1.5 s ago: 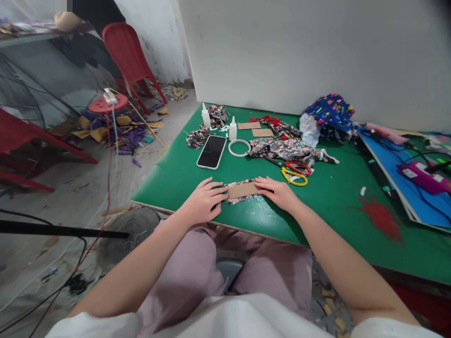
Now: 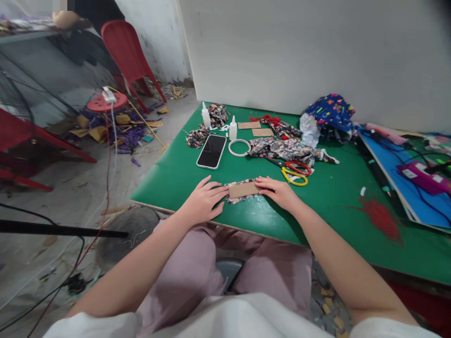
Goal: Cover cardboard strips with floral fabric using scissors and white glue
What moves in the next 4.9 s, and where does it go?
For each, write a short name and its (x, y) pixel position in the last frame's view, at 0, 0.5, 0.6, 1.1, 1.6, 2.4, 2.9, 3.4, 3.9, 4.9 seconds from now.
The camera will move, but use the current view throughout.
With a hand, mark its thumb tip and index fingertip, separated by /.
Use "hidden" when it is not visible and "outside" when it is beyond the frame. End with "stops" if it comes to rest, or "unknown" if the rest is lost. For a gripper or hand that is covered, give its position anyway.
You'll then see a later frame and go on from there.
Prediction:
left hand: (222, 203)/(232, 194) (222, 204)/(232, 194) (223, 204)/(232, 195) (223, 204)/(232, 196) (223, 204)/(231, 196) (255, 210)/(258, 191) (257, 215)/(258, 193) (257, 221)/(260, 196) (254, 213)/(258, 198) (246, 211)/(253, 199)
right hand: (260, 191)/(253, 185) (261, 191)/(253, 184) (260, 191)/(253, 183) (261, 191)/(254, 182) (261, 191)/(254, 183) (261, 191)/(256, 184) (261, 200)/(260, 184) (260, 197)/(259, 180) (252, 198)/(248, 183) (251, 193)/(248, 193)

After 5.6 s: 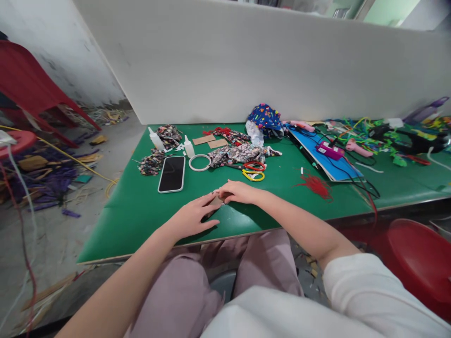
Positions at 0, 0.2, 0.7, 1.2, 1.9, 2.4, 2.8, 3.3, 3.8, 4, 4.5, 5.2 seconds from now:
left hand: (217, 222)/(223, 205) (211, 228)/(216, 211) (200, 235)/(205, 209) (200, 236)/(205, 212) (228, 219)/(224, 201) (235, 220)/(226, 201) (238, 224)/(227, 199) (238, 223)/(227, 204) (238, 224)/(227, 202) (239, 224)/(227, 201) (233, 222)/(225, 199) (232, 226)/(226, 202)
right hand: (225, 203)/(222, 200) (225, 203)/(223, 200) (224, 203)/(223, 201) (225, 203)/(223, 202) (225, 202)/(222, 201) (229, 206)/(227, 187) (230, 197)/(228, 183) (222, 200)/(214, 193) (227, 194)/(218, 189) (224, 196)/(217, 192) (226, 198)/(218, 192) (234, 197)/(224, 189)

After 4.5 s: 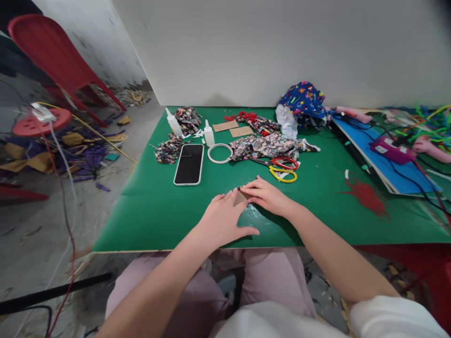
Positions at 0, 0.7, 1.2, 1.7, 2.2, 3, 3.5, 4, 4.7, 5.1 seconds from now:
white glue bottle: (209, 135) (209, 135) (209, 135) (209, 135) (209, 135) (209, 135) (208, 136) (225, 135) (253, 176) (251, 178)
left hand: (258, 233)/(247, 201) (256, 238)/(248, 205) (259, 235)/(246, 202) (264, 234)/(246, 200) (266, 237)/(245, 200) (265, 233)/(245, 199) (271, 232)/(245, 199) (267, 230)/(244, 200) (264, 227)/(244, 203) (265, 226)/(246, 204)
right hand: (249, 200)/(239, 191) (258, 200)/(247, 188) (256, 188)/(252, 188) (251, 192)/(244, 188) (248, 200)/(239, 193) (250, 196)/(242, 192) (208, 141)/(214, 128) (213, 143)/(216, 138) (242, 179)/(246, 171) (244, 177)/(242, 173)

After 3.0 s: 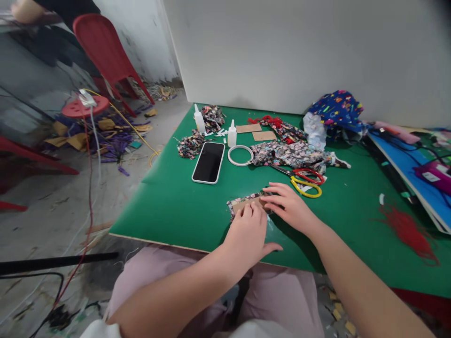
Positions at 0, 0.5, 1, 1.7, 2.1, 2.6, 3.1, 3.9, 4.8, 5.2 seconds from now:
white glue bottle: (232, 135) (231, 136) (249, 137) (274, 184) (272, 185) (272, 191) (275, 187) (288, 177) (284, 183) (279, 180)
right hand: (268, 205)/(260, 199) (232, 141)/(239, 129) (238, 144)/(240, 140) (263, 186)/(268, 178) (266, 185)/(264, 179) (266, 184)/(267, 186) (265, 183)/(270, 186) (271, 175)/(279, 180) (286, 163)/(283, 173) (289, 162)/(277, 167)

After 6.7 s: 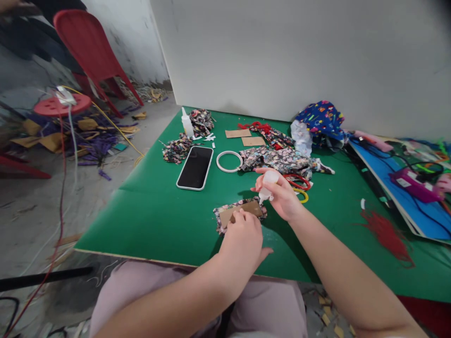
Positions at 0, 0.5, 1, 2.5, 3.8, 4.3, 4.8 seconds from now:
right hand: (265, 182)/(260, 171) (259, 185)/(257, 170) (252, 193)/(256, 178) (287, 165)/(271, 173) (276, 170)/(269, 169) (286, 167)/(266, 167) (261, 182)/(262, 166)

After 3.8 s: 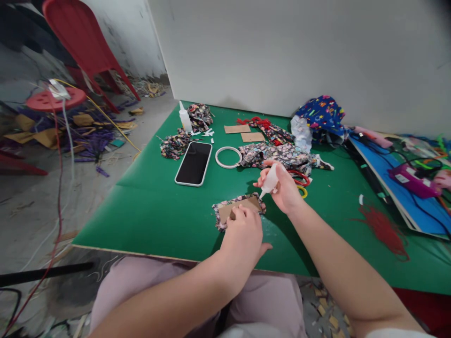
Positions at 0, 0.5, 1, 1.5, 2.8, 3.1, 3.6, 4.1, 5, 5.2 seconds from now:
white glue bottle: (270, 180) (268, 178) (270, 177) (275, 185) (251, 185) (246, 188) (243, 189) (237, 190) stops
left hand: (268, 245)/(250, 212) (269, 245)/(249, 212) (268, 245)/(249, 212) (251, 232)/(247, 213) (267, 263)/(249, 217) stops
right hand: (276, 166)/(269, 165) (285, 163)/(265, 163) (261, 177)/(261, 162) (284, 166)/(266, 168) (267, 163)/(247, 180) (256, 165)/(242, 182) (250, 168)/(240, 184) (242, 172)/(238, 187) (234, 178)/(233, 189) (235, 177)/(233, 188)

